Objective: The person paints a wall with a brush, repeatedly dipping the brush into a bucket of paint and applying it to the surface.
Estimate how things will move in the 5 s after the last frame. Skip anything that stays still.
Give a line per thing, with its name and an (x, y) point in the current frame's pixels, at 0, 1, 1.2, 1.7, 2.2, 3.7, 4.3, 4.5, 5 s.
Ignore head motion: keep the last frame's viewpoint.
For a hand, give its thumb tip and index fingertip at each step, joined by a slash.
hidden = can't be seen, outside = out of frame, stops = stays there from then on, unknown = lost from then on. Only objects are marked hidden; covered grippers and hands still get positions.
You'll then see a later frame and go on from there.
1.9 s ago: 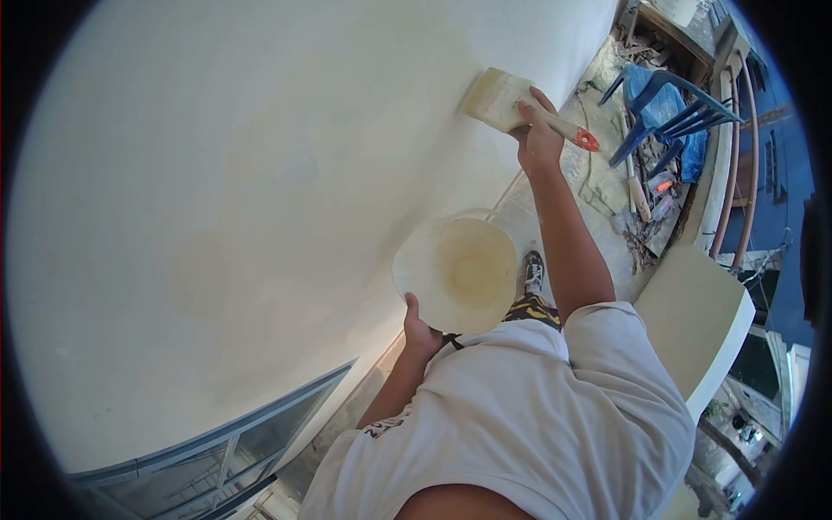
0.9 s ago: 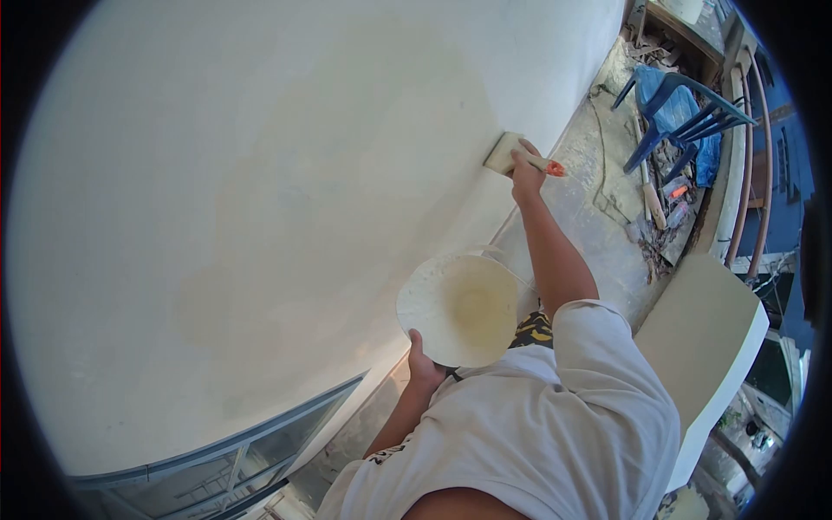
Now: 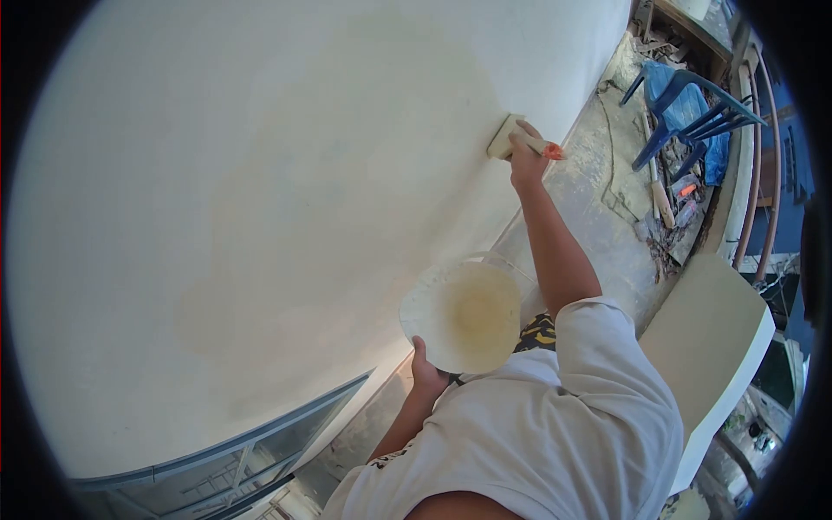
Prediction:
wide paint brush with orange handle tip: (516, 140) (527, 136) (561, 151) (532, 141) (625, 220) (589, 209) (580, 261) (586, 268) (589, 262)
white paint bucket: (462, 316) (460, 318) (471, 306) (473, 321) (491, 303) (548, 245) (555, 262) (567, 273) (574, 264)
left hand: (414, 335)/(437, 323) (416, 338)/(439, 326) (421, 328)/(444, 316) (424, 336)/(448, 324) (436, 318)/(462, 303) (525, 259)/(532, 254) (532, 279)/(533, 265) (546, 293)/(546, 275) (553, 283)/(554, 267)
right hand: (516, 140)/(523, 126) (529, 130)/(534, 116) (565, 151)/(571, 135) (538, 138)/(543, 123) (639, 225)/(637, 201) (595, 211)/(602, 197) (578, 264)/(576, 248) (581, 273)/(578, 259) (586, 265)/(584, 252)

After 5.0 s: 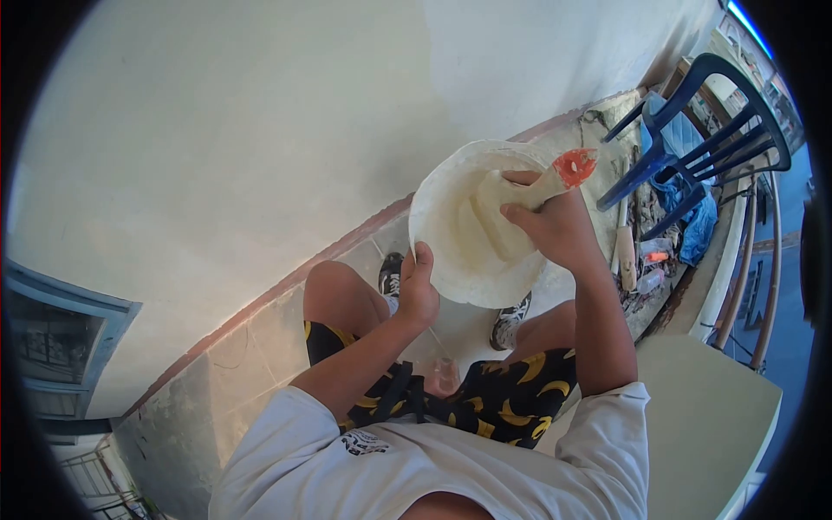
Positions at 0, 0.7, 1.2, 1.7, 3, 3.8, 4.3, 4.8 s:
wide paint brush with orange handle tip: (517, 204) (511, 210) (492, 196) (514, 163) (532, 188) (490, 204) (531, 157) (482, 147)
white paint bucket: (478, 224) (478, 236) (469, 223) (471, 191) (477, 198) (464, 196) (438, 218) (434, 241)
left hand: (417, 241)/(435, 223) (409, 259)/(432, 227) (401, 253)/(425, 219) (412, 201)/(431, 189) (435, 188)/(452, 196) (420, 190)/(440, 197) (390, 219)/(408, 218) unknown
right hand: (509, 209)/(510, 180) (501, 209)/(503, 174) (482, 200)/(486, 175) (509, 162)/(512, 134) (535, 186)/(552, 173) (492, 202)/(507, 181) (540, 161)/(544, 152) (486, 142)/(497, 141)

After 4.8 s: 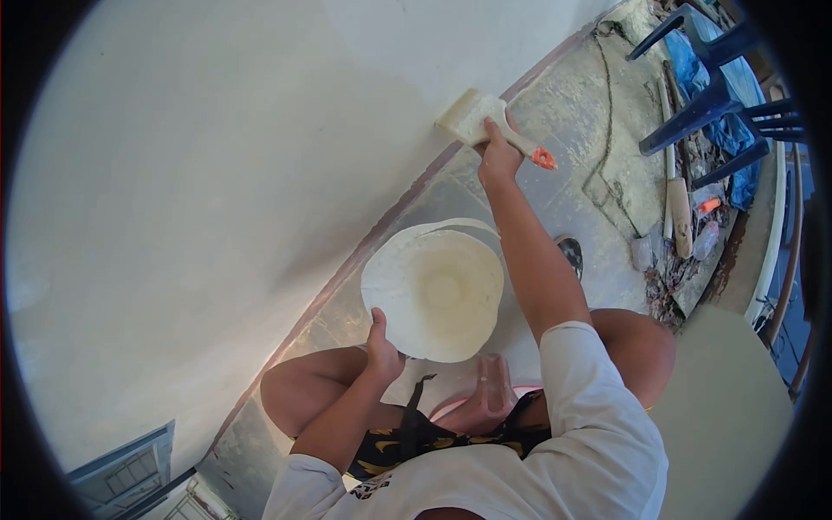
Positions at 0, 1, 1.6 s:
wide paint brush with orange handle tip: (485, 123) (477, 113) (456, 82)
white paint bucket: (443, 302) (447, 326) (451, 328)
right hand: (489, 117)/(506, 106) (477, 102)/(496, 90) (458, 77)/(483, 60)

